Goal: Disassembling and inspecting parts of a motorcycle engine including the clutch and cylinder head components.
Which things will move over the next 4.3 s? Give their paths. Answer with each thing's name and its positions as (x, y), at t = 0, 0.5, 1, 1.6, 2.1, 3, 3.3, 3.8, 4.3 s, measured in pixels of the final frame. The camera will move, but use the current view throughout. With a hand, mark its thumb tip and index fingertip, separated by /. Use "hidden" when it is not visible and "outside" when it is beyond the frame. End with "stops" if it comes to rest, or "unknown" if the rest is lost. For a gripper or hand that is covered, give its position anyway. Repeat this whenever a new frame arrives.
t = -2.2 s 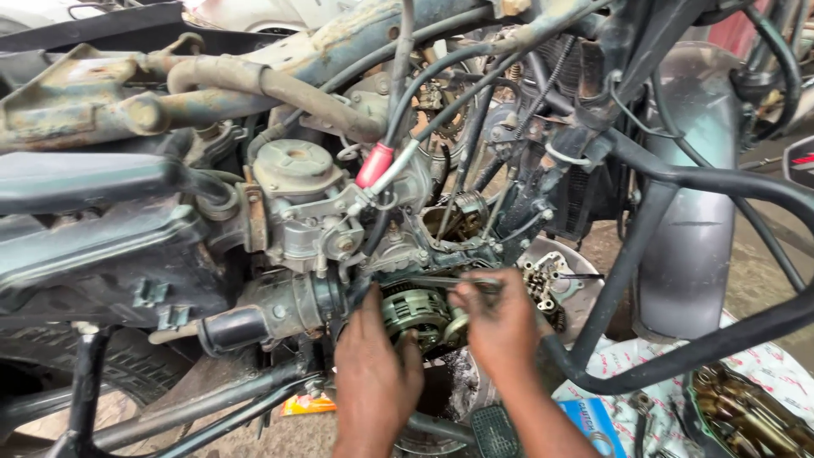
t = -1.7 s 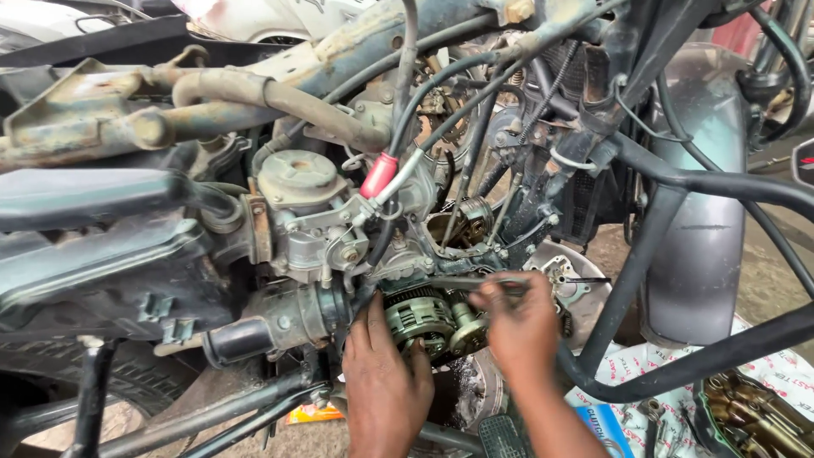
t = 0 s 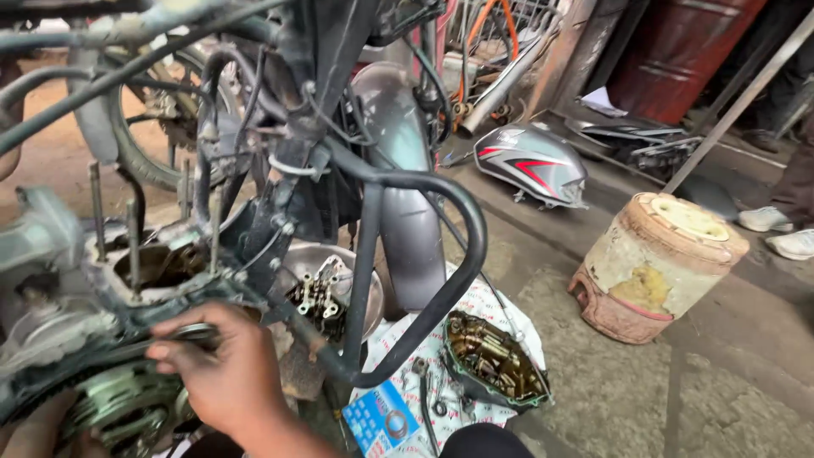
thin flat metal scraper blade: (142, 343) hidden hidden (114, 369) (112, 365) (95, 402) (164, 346) (186, 338) (176, 353)
right hand: (159, 347)/(157, 339) (240, 306)/(242, 292) (131, 333)/(143, 310) (134, 361)/(150, 345) (135, 353)/(155, 340) (119, 393)/(143, 375) (197, 339)/(217, 330) (215, 330)/(234, 321) (210, 341)/(219, 333)

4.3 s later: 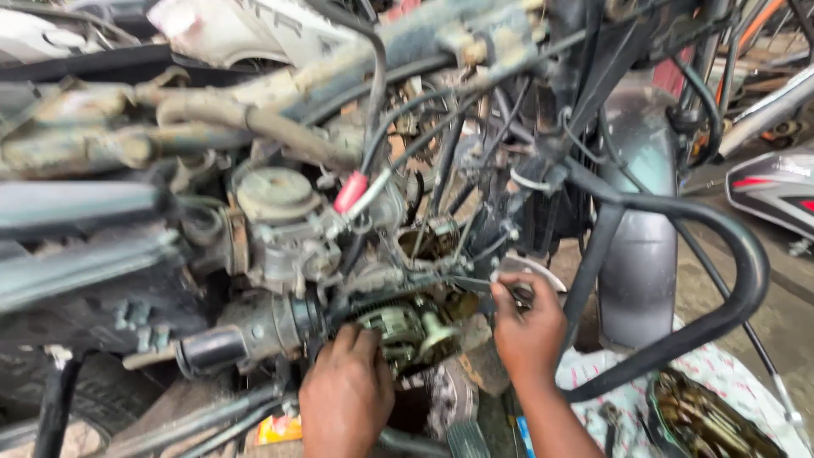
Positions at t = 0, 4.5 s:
left hand: (378, 355)/(373, 334) (388, 345)/(386, 314)

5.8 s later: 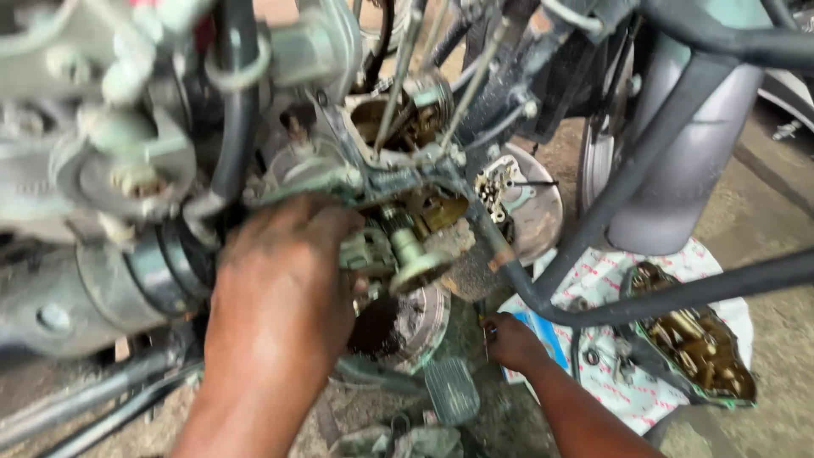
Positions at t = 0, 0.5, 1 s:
left hand: (349, 278)/(351, 222) (365, 294)/(370, 237) (374, 269)/(380, 198)

